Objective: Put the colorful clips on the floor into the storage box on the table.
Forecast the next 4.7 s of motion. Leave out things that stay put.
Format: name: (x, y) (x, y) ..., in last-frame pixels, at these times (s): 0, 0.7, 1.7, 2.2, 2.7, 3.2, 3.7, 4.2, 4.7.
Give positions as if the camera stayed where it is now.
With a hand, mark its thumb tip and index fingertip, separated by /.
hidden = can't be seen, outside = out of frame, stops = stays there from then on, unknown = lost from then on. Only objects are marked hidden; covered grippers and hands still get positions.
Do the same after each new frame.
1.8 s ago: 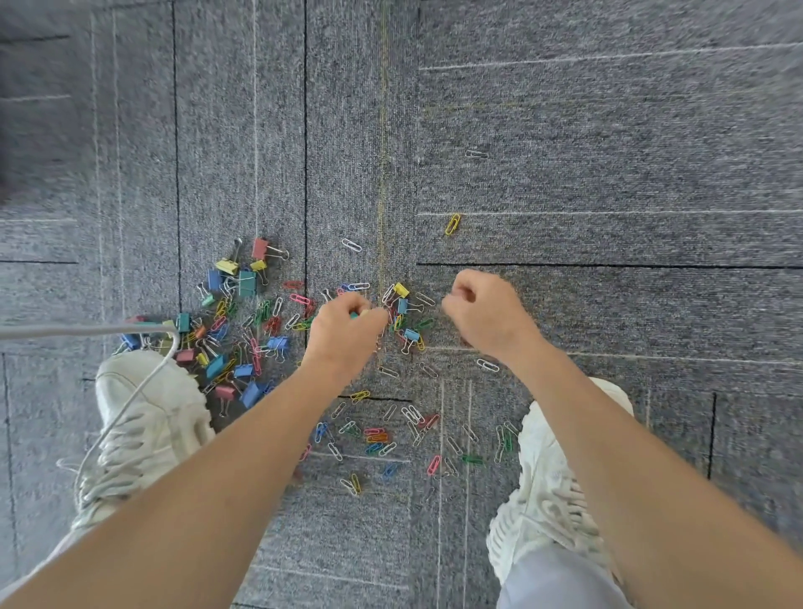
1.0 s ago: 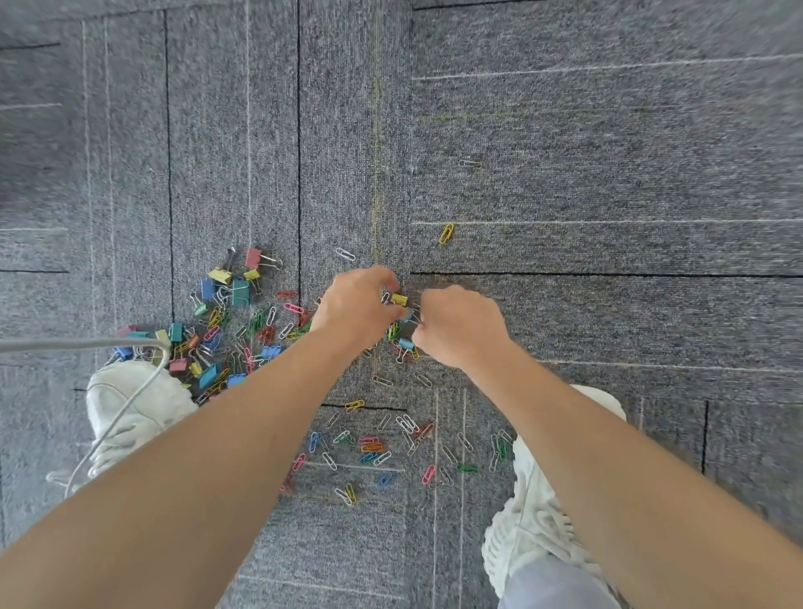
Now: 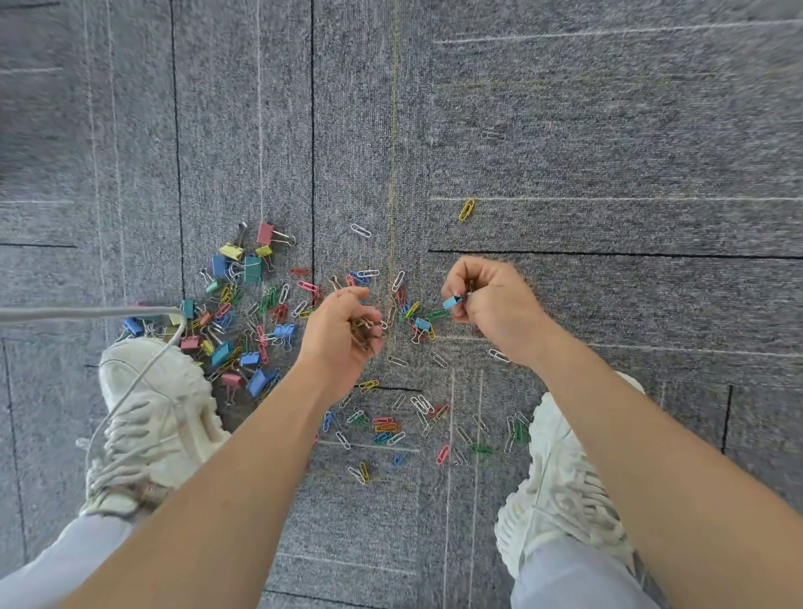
handful of gold binder clips: (363, 331) (317, 318) (305, 344) (282, 360) (236, 361) (220, 359) outside hidden hidden
handful of blue binder clips: (453, 301) (421, 318) hidden hidden hidden (290, 320) (80, 216) hidden hidden
left hand: (366, 313)/(369, 296) (352, 302)/(345, 308) (309, 337)/(305, 327) (283, 339)/(283, 336) (220, 324)/(232, 350) (211, 322)/(218, 347) outside unknown
right hand: (476, 319)/(457, 300) (403, 325)/(431, 308) (355, 283)/(374, 310) (344, 297)/(354, 302) (264, 333)/(290, 335) (268, 329)/(281, 339) outside unknown

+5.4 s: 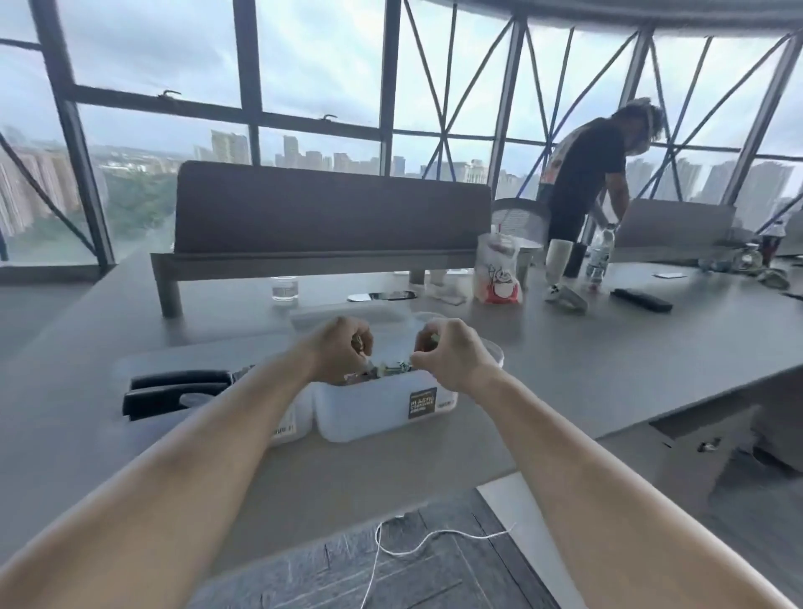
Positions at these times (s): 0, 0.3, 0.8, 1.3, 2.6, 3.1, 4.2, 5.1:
handful of gold binder clips: (359, 344) (370, 367) hidden hidden hidden hidden hidden hidden
handful of blue binder clips: (432, 340) (394, 376) hidden hidden hidden hidden hidden hidden
left hand: (356, 363)/(363, 359) (368, 371)/(375, 351) (584, 420)/(584, 408) outside outside outside outside outside
right hand: (416, 355)/(418, 354) (393, 360)/(394, 347) (656, 450)/(659, 442) unknown

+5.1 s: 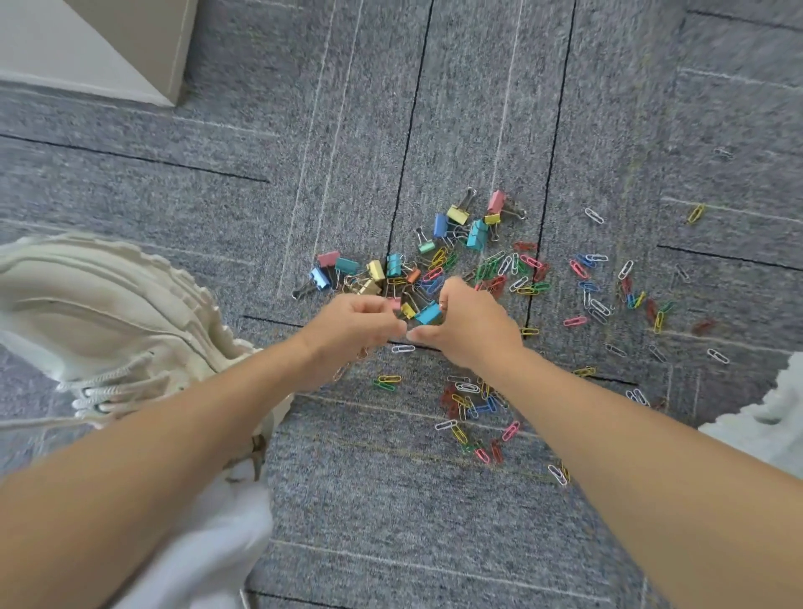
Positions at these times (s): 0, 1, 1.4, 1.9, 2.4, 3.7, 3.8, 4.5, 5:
handful of gold and yellow binder clips: (383, 308) (376, 299) (369, 290) (372, 290) (353, 273) (352, 260) (369, 258) (368, 266) (360, 286)
handful of blue and teal binder clips: (429, 314) (425, 296) (461, 282) (455, 270) (399, 268) (447, 243) (478, 266) (465, 209) (448, 243)
left hand: (412, 330)/(387, 342) (405, 296)/(383, 298) (387, 303)/(379, 303) (377, 305)/(392, 280) (374, 274)/(335, 302) (360, 266)/(360, 263) (378, 266)/(366, 259) (419, 286)/(388, 281) (381, 272)/(369, 278)
right hand: (408, 328)/(446, 308) (415, 306)/(445, 283) (453, 298)/(463, 301) (428, 248)/(435, 248) (391, 272)/(403, 256) (422, 249)/(437, 265) (439, 244)/(456, 245) (450, 211)/(450, 209) (448, 243)/(449, 221)

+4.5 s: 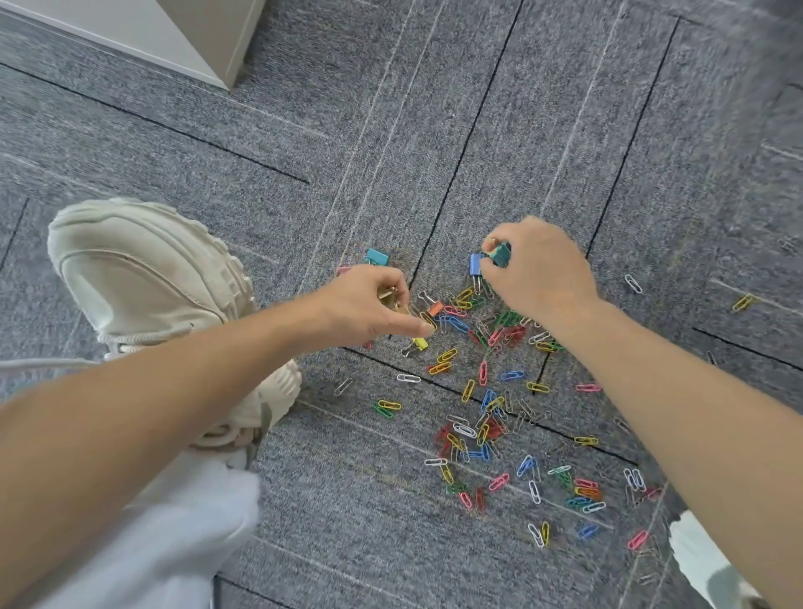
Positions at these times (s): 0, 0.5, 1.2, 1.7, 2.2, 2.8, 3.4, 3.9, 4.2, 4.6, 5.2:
handful of gold and yellow binder clips: (390, 299) (380, 316) (381, 307) (374, 304) (381, 300) (378, 274) (359, 238) (357, 256) (370, 259) (348, 154) hidden
handful of blue and teal binder clips: (501, 255) (476, 283) (520, 283) (524, 277) (474, 257) (547, 291) (508, 292) (489, 295) (488, 287) (575, 254) hidden
left hand: (438, 332)/(408, 315) (402, 305)/(389, 308) (421, 279)/(401, 305) (400, 269)/(388, 303) (386, 312)/(386, 280) (395, 289)/(411, 269) (388, 260)/(357, 230) (374, 247)/(359, 252) (383, 255)/(371, 263) (372, 148)/(346, 175) unknown
right hand: (485, 254)/(486, 250) (475, 283)/(482, 261) (492, 268)/(489, 257) (502, 257)/(483, 235) (472, 258)/(483, 242) (530, 281)/(531, 268) (472, 287)/(487, 293) (460, 309)/(488, 288) (474, 294)/(484, 278) (520, 283)/(531, 243) unknown

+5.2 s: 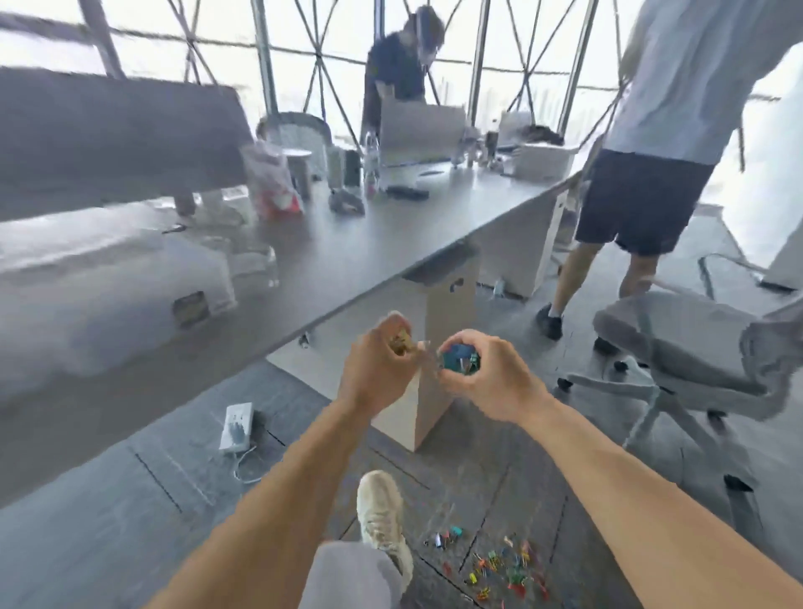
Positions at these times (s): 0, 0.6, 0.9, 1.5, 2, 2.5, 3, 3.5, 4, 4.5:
handful of gold and yellow binder clips: (401, 343) (108, 220) (100, 291) hidden hidden hidden hidden hidden hidden hidden
handful of blue and teal binder clips: (460, 359) (243, 236) (148, 217) hidden hidden hidden hidden hidden hidden hidden
handful of blue, pink and teal binder clips: (445, 537) (445, 537) (445, 537) (445, 537) (445, 537) (445, 537) (434, 542) (442, 533) (453, 521) (437, 531)
handful of green, yellow and pink binder clips: hidden hidden hidden hidden hidden hidden (490, 547) (499, 546) (508, 539) (473, 570)
left hand: (427, 339)/(412, 340) (148, 226)/(141, 237) (122, 254)/(116, 242) (215, 267)/(214, 268) (481, 512)/(483, 516) (475, 509)/(461, 505) (446, 542)/(436, 527) (451, 528)/(445, 530) (465, 513)/(466, 509) (449, 532)/(447, 524)
right hand: (436, 372)/(441, 357) (220, 259)/(227, 252) (126, 235)/(135, 224) (254, 274)/(254, 273) (554, 531)/(553, 536) (533, 507)/(534, 528) (484, 545)/(493, 545) (499, 546)/(502, 541) (501, 526)/(493, 534) (469, 569)/(468, 562)

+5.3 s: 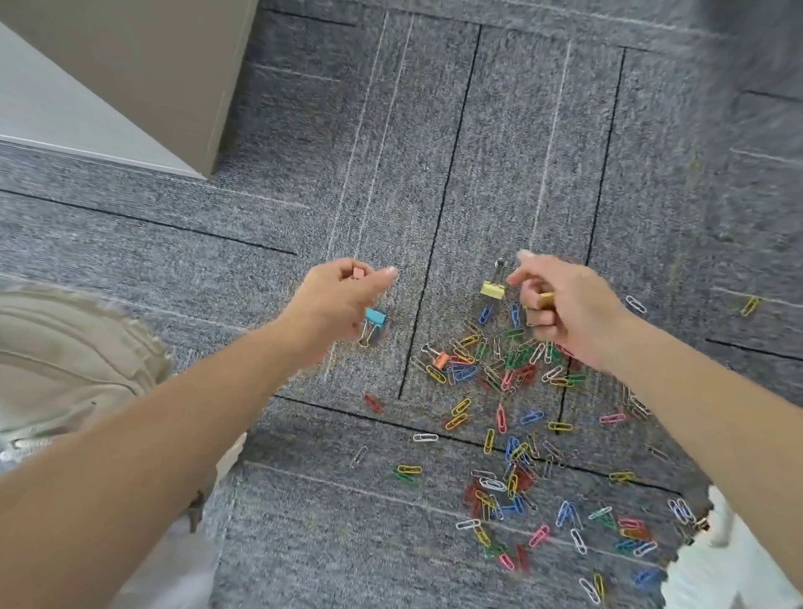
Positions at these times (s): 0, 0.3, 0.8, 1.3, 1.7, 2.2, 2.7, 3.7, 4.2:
handful of blue, pink and teal binder clips: (360, 275) (382, 320) (397, 285) (466, 271) (505, 293) (523, 298) (502, 278) (506, 291) hidden
handful of green, yellow and pink binder clips: (546, 301) (557, 305) (579, 311) (536, 285) (633, 300) (771, 325) (705, 355) (753, 314) hidden
left hand: (394, 277)/(379, 294) (407, 331)/(362, 324) (408, 303)/(429, 271) (513, 258)/(485, 289) (543, 312)/(515, 297) (533, 311)/(531, 314) (530, 288)/(511, 283) (556, 233)/(571, 265) unknown
right hand: (519, 256)/(511, 283) (469, 272)/(525, 295) (577, 269)/(603, 294) (524, 279)/(556, 274) (602, 275)/(619, 288) (768, 262)/(765, 293) (709, 302)/(697, 331) (778, 248)/(750, 273) unknown

